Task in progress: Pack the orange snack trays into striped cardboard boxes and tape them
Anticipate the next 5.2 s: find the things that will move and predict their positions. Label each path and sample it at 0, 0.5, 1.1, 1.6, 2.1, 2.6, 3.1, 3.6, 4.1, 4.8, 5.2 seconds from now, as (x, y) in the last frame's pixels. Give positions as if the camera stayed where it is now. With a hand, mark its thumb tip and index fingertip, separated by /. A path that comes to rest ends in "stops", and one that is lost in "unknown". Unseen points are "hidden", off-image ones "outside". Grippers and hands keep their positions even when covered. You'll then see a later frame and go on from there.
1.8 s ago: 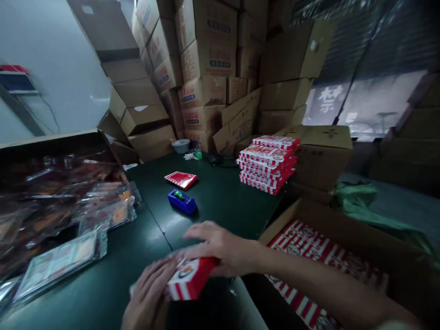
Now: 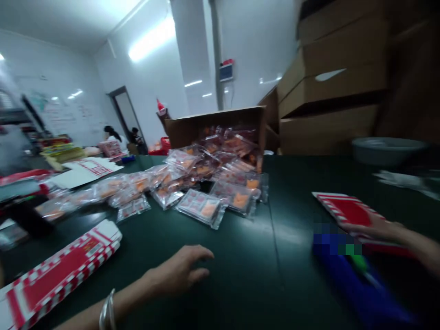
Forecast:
plastic-wrapped orange snack tray: (200, 206) (199, 213) (176, 239) (176, 239) (164, 276) outside outside (168, 327) outside outside hidden
left hand: (204, 271)/(212, 257) (205, 197)/(204, 195) (216, 281)/(224, 275) (205, 281)/(203, 288) (173, 263)/(180, 251) outside/(170, 317) outside/(199, 319) (149, 297)/(153, 279) (163, 298)/(172, 283) outside/(182, 322) (136, 286)/(168, 254)

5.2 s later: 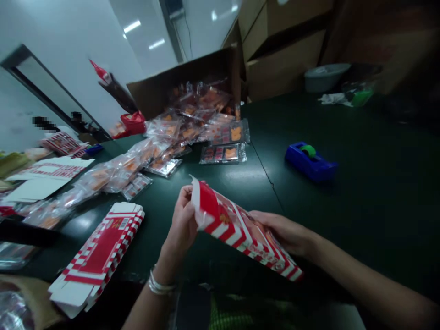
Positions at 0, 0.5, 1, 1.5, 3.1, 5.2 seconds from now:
red-and-white striped snack box: (244, 231) (274, 279) (285, 317) (284, 297) (277, 278) (278, 239)
left hand: (200, 201)/(205, 187) (251, 240)/(219, 205) (242, 254)/(239, 260) (254, 244)/(247, 247) (243, 237)/(253, 245) (262, 218)/(263, 226)
right hand: (250, 220)/(246, 224) (294, 228)/(293, 202) (289, 252)/(292, 258) (279, 240)/(288, 245) (278, 227)/(280, 237) (318, 164)/(317, 166)

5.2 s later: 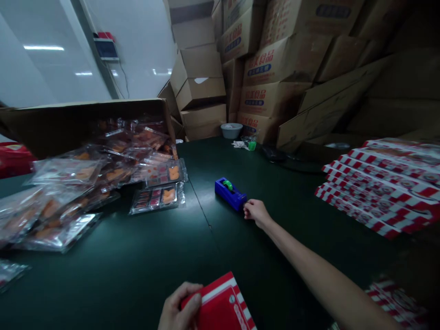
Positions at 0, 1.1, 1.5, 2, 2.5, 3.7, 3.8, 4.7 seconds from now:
red-and-white striped snack box: (220, 307) outside outside (251, 292) (324, 237) hidden hidden hidden
left hand: (200, 284)/(205, 290) outside outside (230, 294)/(204, 259) (313, 236)/(287, 229) unknown
right hand: (239, 198)/(239, 199) (248, 298)/(260, 304) (262, 324)/(232, 315) (272, 286)/(261, 275) (377, 257)/(346, 235) unknown

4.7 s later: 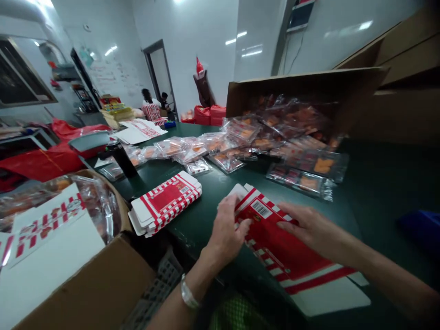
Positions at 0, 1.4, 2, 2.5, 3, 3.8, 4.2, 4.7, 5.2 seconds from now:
red-and-white striped snack box: (285, 243) (322, 295) outside outside outside outside outside outside outside
left hand: (245, 222)/(237, 199) (318, 258)/(304, 249) (318, 277)/(303, 258) (326, 291)/(317, 283) (340, 310)/(329, 308) outside/(359, 326) outside/(352, 323) (340, 298)/(326, 299) (337, 289)/(324, 291)
right hand: (276, 219)/(274, 222) (347, 261)/(317, 243) (397, 326)/(358, 282) outside outside outside outside outside outside

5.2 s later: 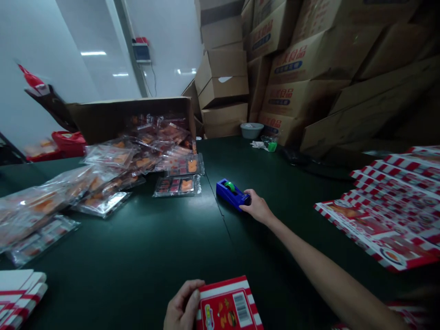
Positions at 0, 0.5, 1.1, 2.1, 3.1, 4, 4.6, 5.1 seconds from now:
red-and-white striped snack box: (228, 307) (226, 304) (228, 311) (210, 291) (241, 309) (128, 193) (133, 194) (133, 194)
red-and-white striped snack box: (17, 295) (17, 295) (17, 295) (17, 295) (17, 295) outside (78, 258) outside
left hand: (198, 286)/(203, 286) (197, 284)/(202, 283) (197, 286)/(202, 283) outside (218, 291)/(215, 245) outside (73, 238)/(77, 238) (126, 283)/(124, 257)
right hand: (241, 198)/(243, 194) (239, 191)/(239, 191) (245, 203)/(243, 204) (239, 300)/(246, 309) (271, 298)/(252, 265) (154, 178)/(156, 177) (131, 221)/(130, 219) (170, 281)/(170, 291)

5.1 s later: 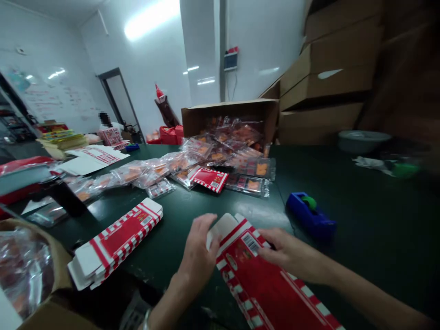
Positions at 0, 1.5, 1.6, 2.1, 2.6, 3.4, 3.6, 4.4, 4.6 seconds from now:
red-and-white striped snack box: (268, 280) (288, 247) (286, 251) (285, 282) (279, 266) (274, 285) (272, 285) (291, 302) (293, 311)
left hand: (216, 232)/(216, 216) (271, 249)/(275, 251) (268, 249)/(274, 252) (260, 271)/(269, 269) (252, 253)/(245, 230) (264, 260)/(253, 245) (265, 268)/(253, 254) (264, 285)/(253, 262) (271, 276)/(263, 256)
right hand: (255, 246)/(253, 253) (291, 248)/(259, 232) (287, 252)/(261, 232) (286, 274)/(252, 253) (281, 243)/(262, 241) (283, 249)/(274, 231) (294, 264)/(274, 242) (319, 284)/(298, 263) (309, 284)/(291, 272)

